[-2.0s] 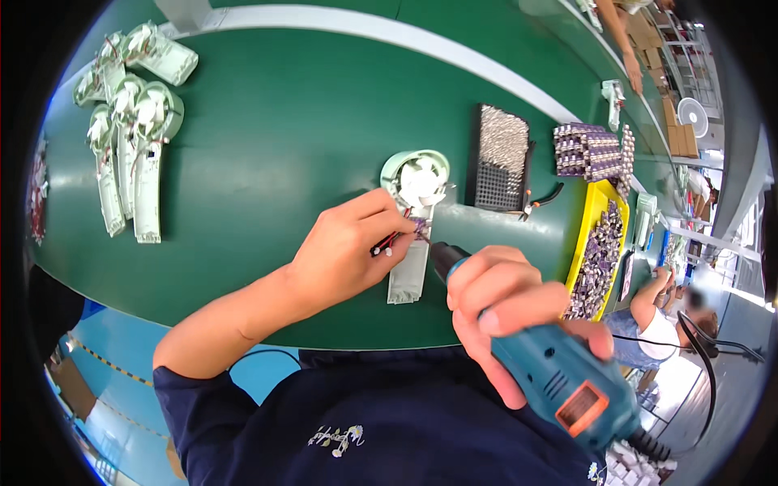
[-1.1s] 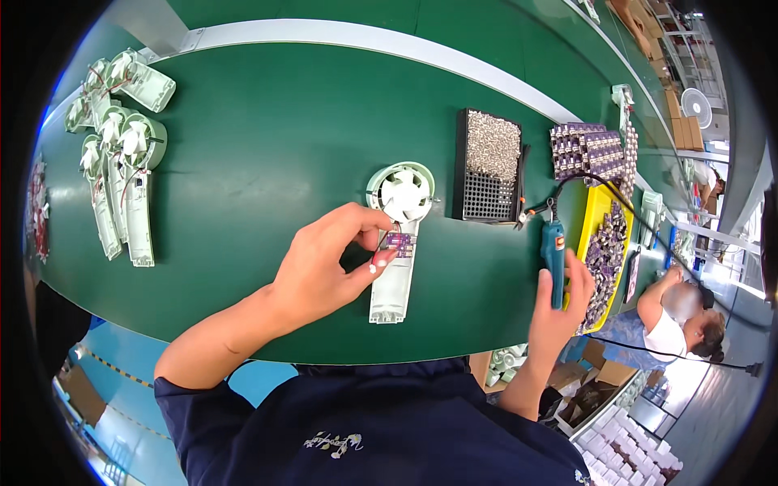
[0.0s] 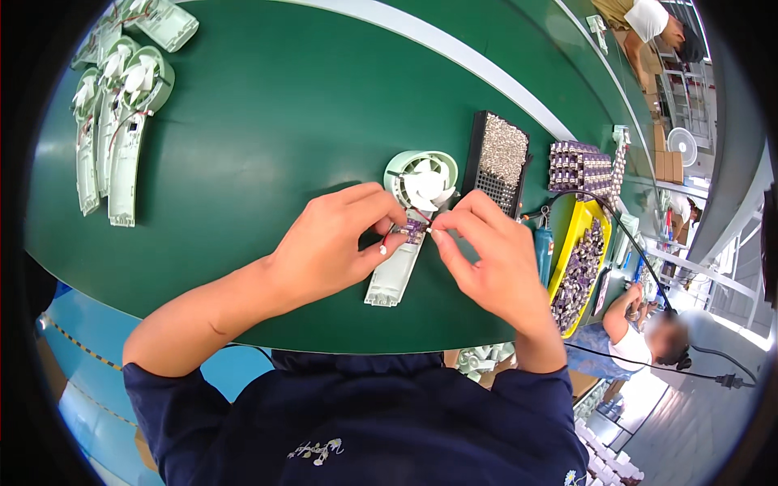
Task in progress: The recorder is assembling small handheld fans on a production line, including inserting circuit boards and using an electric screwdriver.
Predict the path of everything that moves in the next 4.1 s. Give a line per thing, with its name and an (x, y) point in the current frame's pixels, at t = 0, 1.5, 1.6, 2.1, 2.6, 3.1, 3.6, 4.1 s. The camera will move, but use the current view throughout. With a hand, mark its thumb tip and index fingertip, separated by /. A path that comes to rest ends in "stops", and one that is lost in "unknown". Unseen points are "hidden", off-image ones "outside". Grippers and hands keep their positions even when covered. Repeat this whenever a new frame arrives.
mint green handheld fan housing: (408, 225) (409, 229) (408, 228) (410, 226) (414, 227) (421, 225) (421, 226) (425, 220)
left hand: (397, 237)/(395, 223) (395, 240)/(400, 213) (396, 240)/(404, 213) (400, 242)/(406, 214) (404, 239)/(411, 191) (409, 238)/(415, 188) (410, 236)/(413, 195) (415, 235)/(414, 196)
right hand: (440, 230)/(443, 224) (409, 237)/(396, 232) (409, 236)/(398, 229) (430, 219)/(420, 208) (434, 225)/(429, 215) (435, 238)/(436, 227) (447, 238)/(437, 227) (457, 240)/(449, 228)

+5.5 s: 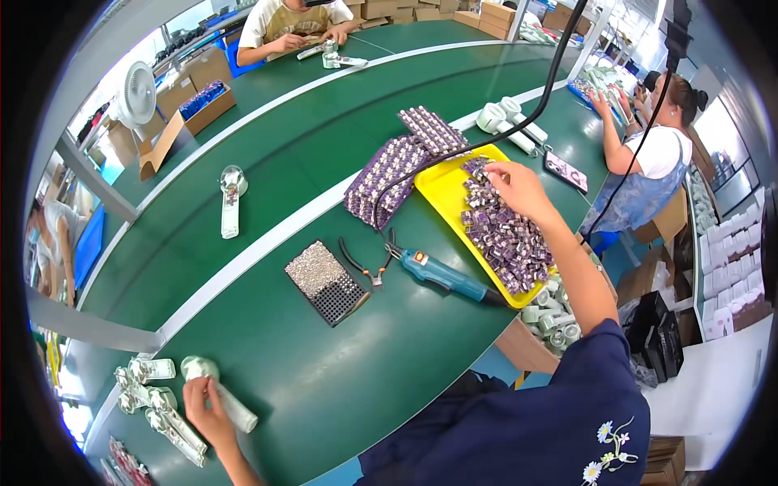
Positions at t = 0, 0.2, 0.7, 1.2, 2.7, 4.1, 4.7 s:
teal electric screwdriver: (447, 277) (447, 277) (447, 277) (447, 277) (447, 277) (432, 216) (390, 215)
mint green handheld fan housing: (219, 392) (270, 362) (292, 357) (274, 351) (275, 353) (320, 353) (319, 354)
small purple circuit board: hidden hidden (474, 170) (386, 307) (290, 347) (327, 353) (326, 354)
left hand: (209, 383)/(209, 381) (262, 356)/(260, 355) (302, 360)/(302, 353) (295, 354)/(278, 332) (271, 344)/(274, 351) (325, 366)/(319, 361) (325, 365)/(317, 359)
right hand: (482, 177)/(480, 174) (463, 178)/(468, 175) (473, 175)/(473, 161) (396, 314)/(377, 294) (306, 348)/(277, 337) (470, 242)/(398, 186) (400, 241)/(363, 198)

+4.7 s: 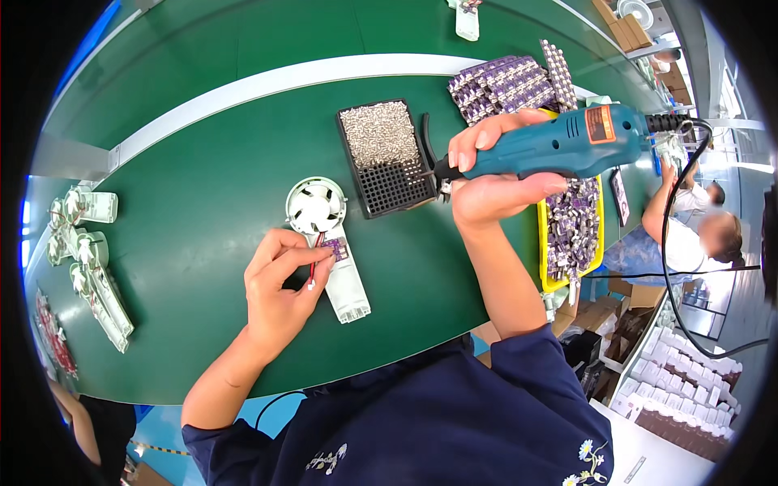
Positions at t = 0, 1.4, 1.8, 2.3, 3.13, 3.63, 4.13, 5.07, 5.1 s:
teal electric screwdriver: (553, 148) (442, 318) (455, 302) (442, 299) (554, 230) (473, 227) (465, 237) hidden hidden
left hand: (326, 262)/(323, 252) (337, 258)/(334, 246) (342, 262)/(338, 250) (341, 264)/(338, 251) (337, 261)/(335, 248) (339, 256)/(335, 236) (342, 260)/(336, 242) (341, 256)/(336, 235) (342, 256)/(337, 235)
right hand: (574, 194)/(516, 101) (507, 398)/(453, 269) (535, 387)/(490, 240) (520, 402)/(463, 246) (621, 273)/(579, 164) (473, 244)/(484, 216) (358, 225)/(357, 207) (381, 244)/(377, 241) (381, 244)/(376, 241)

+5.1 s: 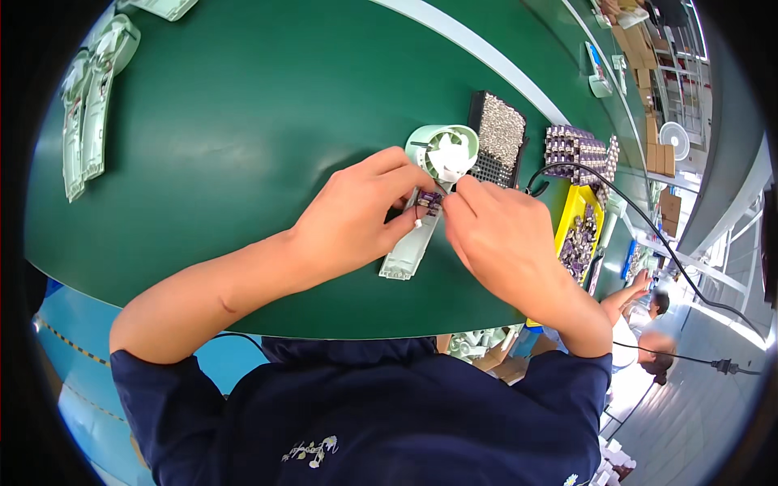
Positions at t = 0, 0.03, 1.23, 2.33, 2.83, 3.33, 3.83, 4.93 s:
left hand: (412, 211)/(425, 189) (412, 211)/(426, 189) (416, 208)/(429, 179) (418, 207)/(434, 173) (412, 198)/(419, 188) (427, 186)/(420, 183) (416, 217)/(429, 186) (419, 199)/(425, 145)
right hand: (458, 219)/(463, 215) (458, 219)/(463, 215) (464, 213)/(456, 196) (438, 200)/(440, 188) (443, 196)/(443, 183) (442, 191)/(442, 177) (454, 201)/(451, 190) (464, 197)/(461, 184)

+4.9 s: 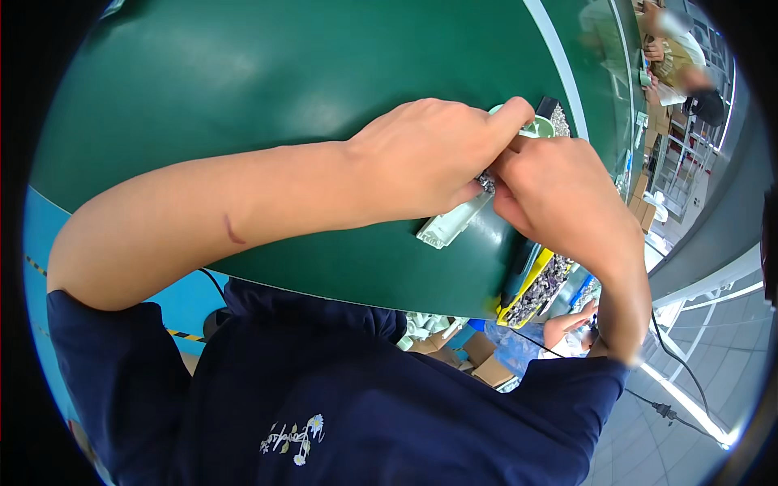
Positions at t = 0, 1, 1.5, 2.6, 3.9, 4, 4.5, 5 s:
mint green handheld fan housing: (484, 185) (486, 187) (486, 188) (553, 158) (663, 137) stops
mint green handheld fan housing: hidden hidden hidden hidden hidden hidden (462, 17) (456, 127)
small purple circuit board: (485, 183) (490, 187) (489, 185) (556, 157) (663, 136) stops
small purple circuit board: hidden hidden hidden hidden hidden hidden (557, 233) (570, 271)
left hand: (471, 173)/(504, 126) (472, 185)/(508, 131) (471, 187)/(509, 131) (494, 150)/(511, 108) unknown
right hand: (512, 188)/(513, 175) (509, 188)/(513, 178) (507, 190)/(510, 185) (573, 153)/(573, 152) (553, 273)/(557, 269) (559, 258)/(564, 255) (552, 233)/(562, 228) (568, 279)/(577, 269)

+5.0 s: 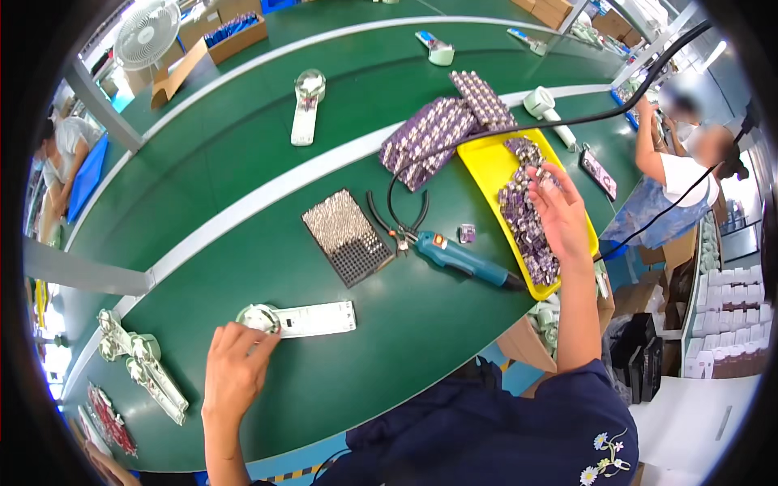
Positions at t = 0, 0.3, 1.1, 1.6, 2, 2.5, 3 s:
teal electric screwdriver: (466, 260) (466, 260) (466, 260) (466, 260) (466, 260) (500, 242) (453, 197)
mint green handheld fan housing: (295, 321) (261, 363) (314, 332) stops
small purple circuit board: (539, 177) (424, 272) (316, 336) stops
left hand: (268, 356)/(274, 342) (245, 363)/(244, 357) (296, 336)/(295, 328) (299, 335)/(295, 328) (312, 344)/(304, 335) stops
right hand: (544, 185)/(542, 164) (433, 288)/(426, 258) (325, 348)/(309, 325) (327, 346)/(310, 326) (357, 330)/(338, 303) (489, 264)/(497, 227) (504, 247)/(445, 144)

